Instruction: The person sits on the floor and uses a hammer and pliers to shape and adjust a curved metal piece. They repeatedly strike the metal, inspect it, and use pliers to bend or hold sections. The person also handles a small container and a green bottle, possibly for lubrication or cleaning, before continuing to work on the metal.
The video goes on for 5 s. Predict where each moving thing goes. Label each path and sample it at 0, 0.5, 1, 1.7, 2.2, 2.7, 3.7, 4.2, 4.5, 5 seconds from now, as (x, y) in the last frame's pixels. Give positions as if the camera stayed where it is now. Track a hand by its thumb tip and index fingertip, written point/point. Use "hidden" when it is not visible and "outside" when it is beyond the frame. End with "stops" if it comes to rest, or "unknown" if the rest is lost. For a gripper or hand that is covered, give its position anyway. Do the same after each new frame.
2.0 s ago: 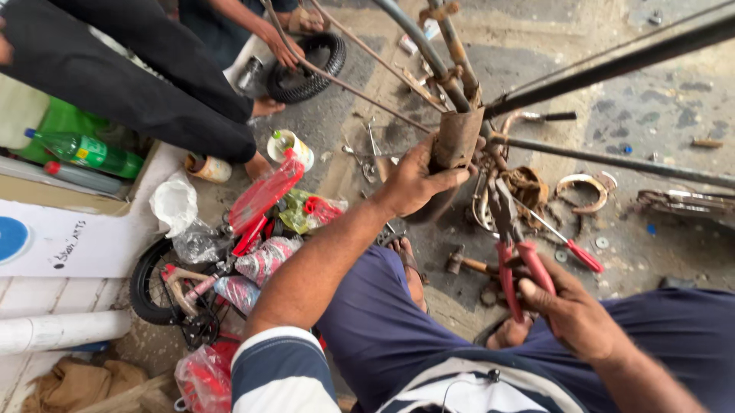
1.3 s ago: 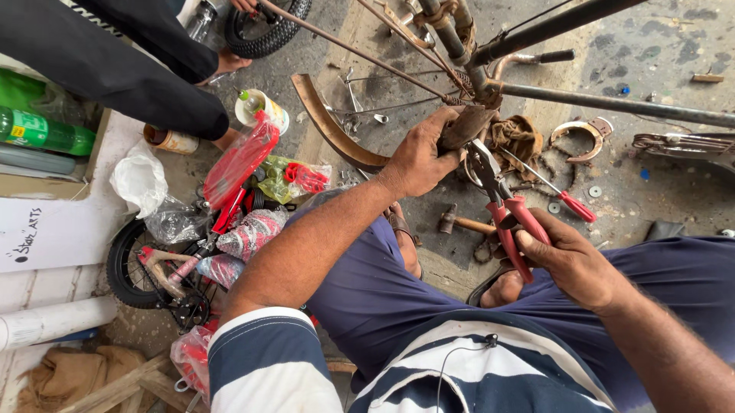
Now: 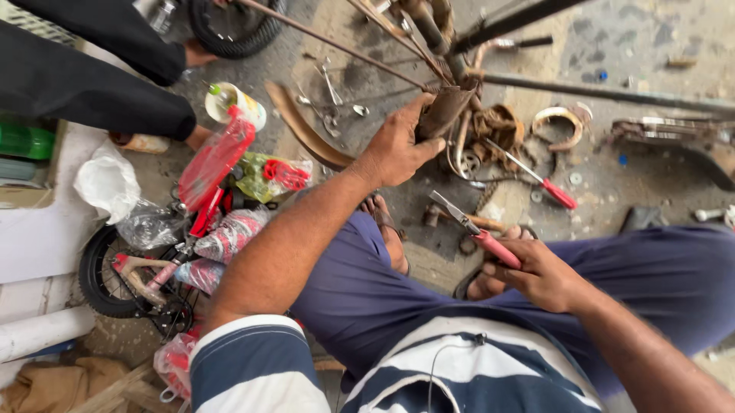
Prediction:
rusty curved metal mudguard: (350, 161) (409, 157) (384, 134) (329, 141) (295, 146) (254, 182) (400, 116) (431, 134) (437, 138) (390, 161)
red-handled pliers: (480, 235) (464, 212) (432, 221) (446, 221) stops
thin metal rod tool: hidden hidden hidden hidden hidden hidden hidden (481, 133) (481, 117) (486, 117)
left hand: (441, 143)/(439, 100) (430, 125)/(437, 83) (394, 99)/(392, 78) unknown
right hand: (488, 271)/(486, 260) (466, 236)/(473, 239) (437, 241)/(437, 217) (451, 240)/(456, 222) (392, 183)/(379, 172) (375, 164)/(368, 151) (505, 201)/(499, 207) (525, 167)/(516, 142) (526, 152)/(518, 128) (550, 133)/(523, 116)

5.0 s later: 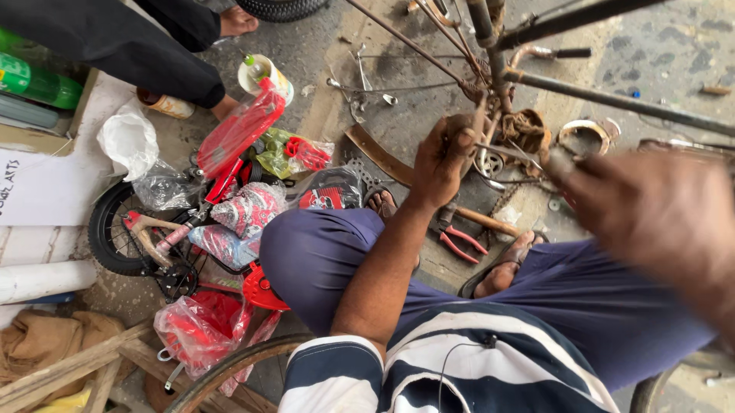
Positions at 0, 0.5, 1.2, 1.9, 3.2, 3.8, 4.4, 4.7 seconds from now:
rusty curved metal mudguard: (404, 172) (390, 171) (391, 158) (435, 150) (412, 187) stops
white plastic tub with yellow label: (265, 79) (265, 79) (265, 79) (265, 79) (265, 79) (265, 79) (290, 67) (331, 94)
small oil bottle with green cap: (254, 67) (254, 67) (254, 67) (254, 67) (254, 67) (254, 67) (280, 48) (326, 74)
left hand: (468, 130)/(476, 120) (465, 133)/(473, 126) (465, 125)/(473, 115) (440, 131)/(442, 116) (350, 102)/(340, 79) (329, 84)/(298, 71) (329, 95)/(302, 84) (355, 119)/(343, 117)
right hand: (577, 182)/(552, 160) (559, 175)/(542, 155) (544, 170)/(536, 140) (469, 240)/(466, 232) (483, 180)/(491, 168) (474, 191)/(477, 177) (469, 188)/(473, 175) (463, 190)/(468, 177)

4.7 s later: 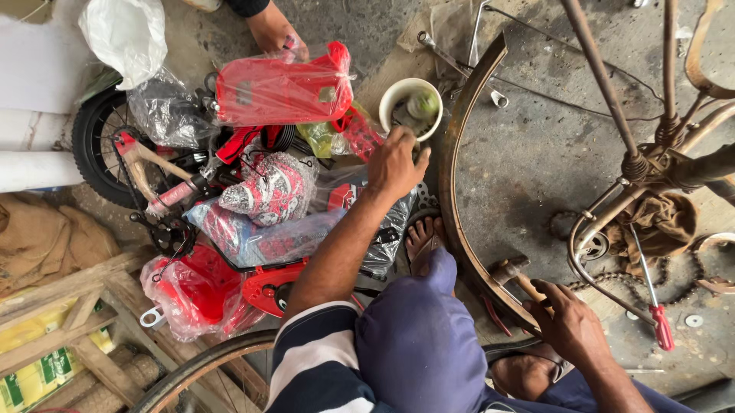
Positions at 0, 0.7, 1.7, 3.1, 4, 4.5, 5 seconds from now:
white plastic tub with yellow label: (411, 110) (433, 111) stops
small oil bottle with green cap: (423, 106) (415, 95) (528, 198) (526, 201) stops
left hand: (427, 148)/(412, 136) (425, 98)/(411, 81) (414, 103)/(412, 104) (421, 131)/(413, 138) (422, 139)/(417, 142) (415, 152)/(423, 151) (441, 137)/(439, 132)
right hand: (527, 305)/(537, 284) (525, 305)/(532, 280) (515, 212)/(544, 189) (511, 214)/(539, 189) stops

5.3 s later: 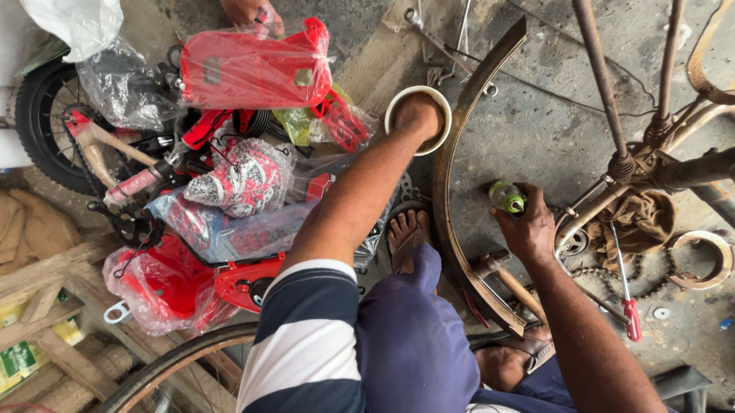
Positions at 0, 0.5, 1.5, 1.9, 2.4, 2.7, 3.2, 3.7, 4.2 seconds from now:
white plastic tub with yellow label: (418, 119) (418, 119) (418, 119) (429, 112) (367, 55) (341, 25) outside stops
small oil bottle with green cap: (508, 197) (501, 199) (497, 186) (434, 100) (370, 39) (330, 2) outside stops
left hand: (430, 122)/(428, 117) (431, 127)/(430, 120) (425, 121)/(425, 107) (401, 89)/(382, 90) (347, 55)/(339, 56) (328, 57)/(323, 63) (412, 237)/(404, 239) outside outside
right hand: (493, 212)/(523, 188) (487, 210)/(516, 186) (473, 198)/(506, 168) (456, 189)/(478, 153) (505, 297)/(516, 268) (523, 316)/(534, 285) outside (705, 372)/(716, 369) (707, 336)/(716, 340)

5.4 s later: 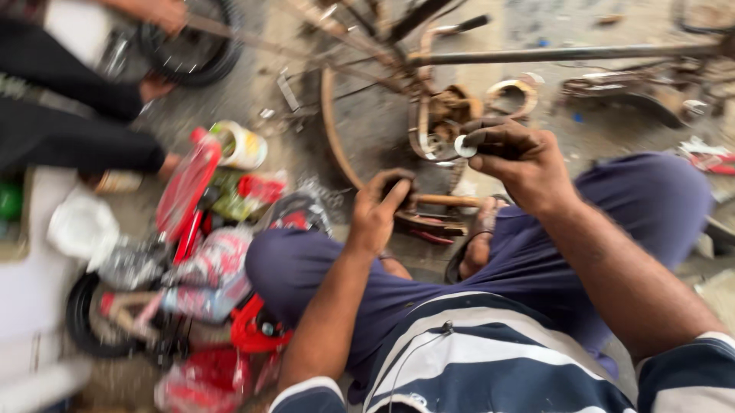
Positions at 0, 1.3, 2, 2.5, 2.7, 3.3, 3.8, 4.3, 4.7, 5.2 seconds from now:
small metal washer: (465, 146) (418, 174) (431, 166) (424, 161) (421, 169) hidden hidden (415, 177) hidden hidden
left hand: (404, 185)/(411, 180) (377, 165)/(378, 160) (411, 182)/(408, 171) (402, 177)/(404, 171) (399, 179)/(404, 173) (401, 180)/(404, 174) (399, 181)/(403, 174) (402, 181)/(403, 173) (403, 182)/(406, 169) (409, 187)/(412, 173)
right hand: (478, 162)/(473, 143) (422, 170)/(411, 161) (426, 169)/(427, 163) (424, 168)/(422, 164) (423, 172)/(420, 167) (420, 174)/(416, 174) (420, 174)/(417, 172) (416, 175)/(414, 172) (414, 178)/(413, 171) (417, 184)/(415, 176)

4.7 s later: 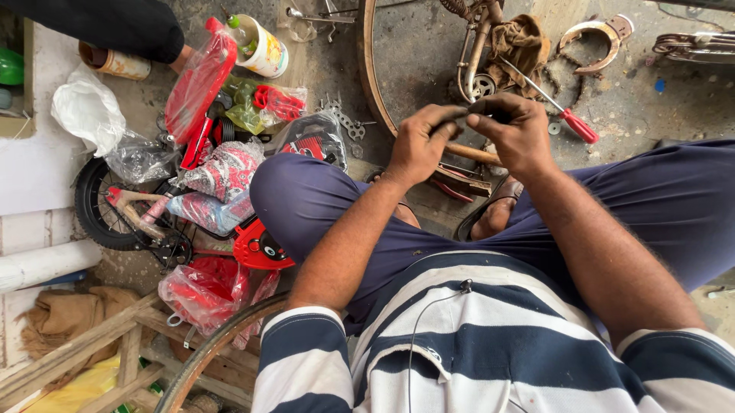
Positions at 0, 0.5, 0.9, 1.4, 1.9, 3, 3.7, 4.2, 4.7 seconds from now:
rusty curved metal mudguard: (377, 106) (377, 106) (392, 120) (395, 117) (395, 103) (360, 121) (388, 113) (401, 115) (353, 71)
small metal bolt: (464, 117) (475, 112) (486, 108) (500, 101) (433, 124) (413, 151) hidden hidden hidden
left hand: (455, 124)/(462, 109) (461, 131)/(469, 116) (462, 146)/(465, 126) (450, 156)/(460, 139) (408, 128)/(410, 108) (426, 165)/(413, 120) (424, 176)/(407, 154) (387, 180)/(368, 155) (329, 154)/(314, 134)
right hand: (470, 122)/(471, 113) (472, 130)/(473, 119) (500, 106)/(501, 99) (508, 109)/(518, 96) (439, 135)/(441, 113) (426, 150)/(443, 109) (427, 167)/(426, 143) (434, 152)/(422, 122) (437, 45)/(438, 19)

